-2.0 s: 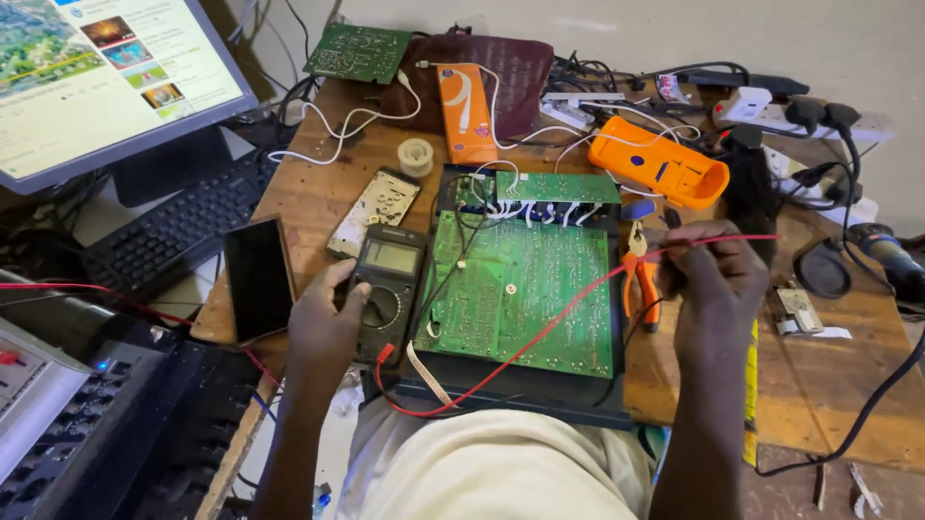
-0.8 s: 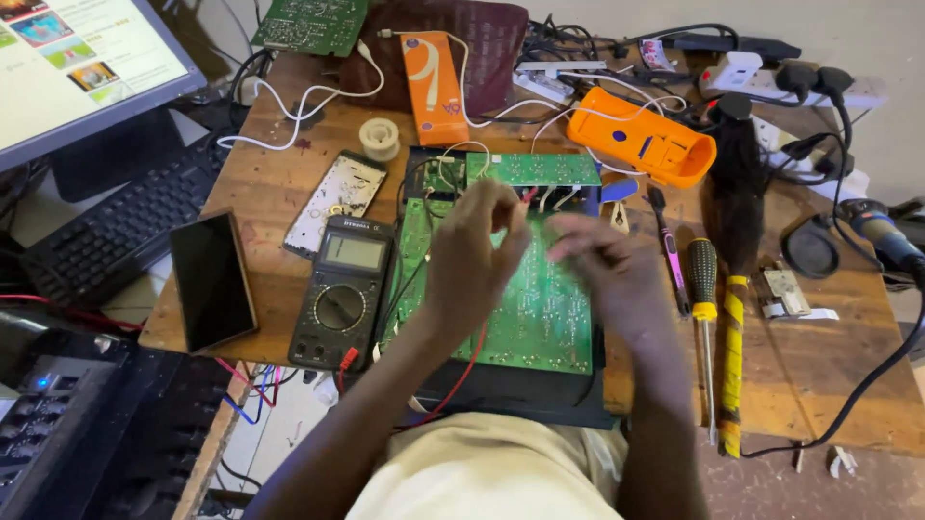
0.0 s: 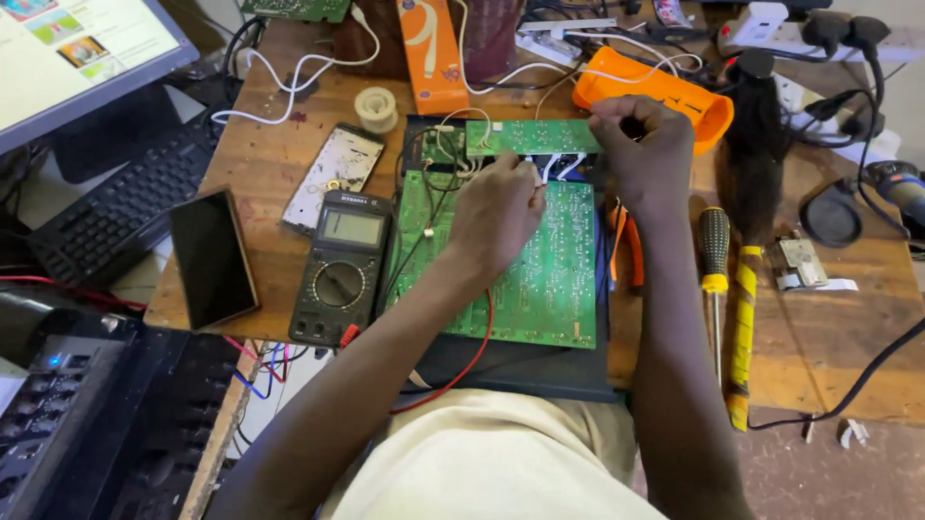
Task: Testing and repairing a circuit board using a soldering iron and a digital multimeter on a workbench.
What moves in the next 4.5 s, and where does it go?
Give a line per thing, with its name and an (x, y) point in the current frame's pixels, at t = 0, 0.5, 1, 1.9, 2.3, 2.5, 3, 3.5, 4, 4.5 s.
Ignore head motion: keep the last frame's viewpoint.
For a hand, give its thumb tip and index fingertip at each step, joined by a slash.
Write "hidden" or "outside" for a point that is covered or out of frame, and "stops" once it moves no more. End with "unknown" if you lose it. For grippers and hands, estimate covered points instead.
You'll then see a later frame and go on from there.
black multimeter probe with lead: (627, 127) (625, 127) (605, 137) stops
right hand: (598, 118)/(597, 109) (587, 123)/(589, 112) (577, 144)/(579, 125) (571, 147)/(581, 114) (573, 150)/(585, 116) (576, 150)/(586, 120) stops

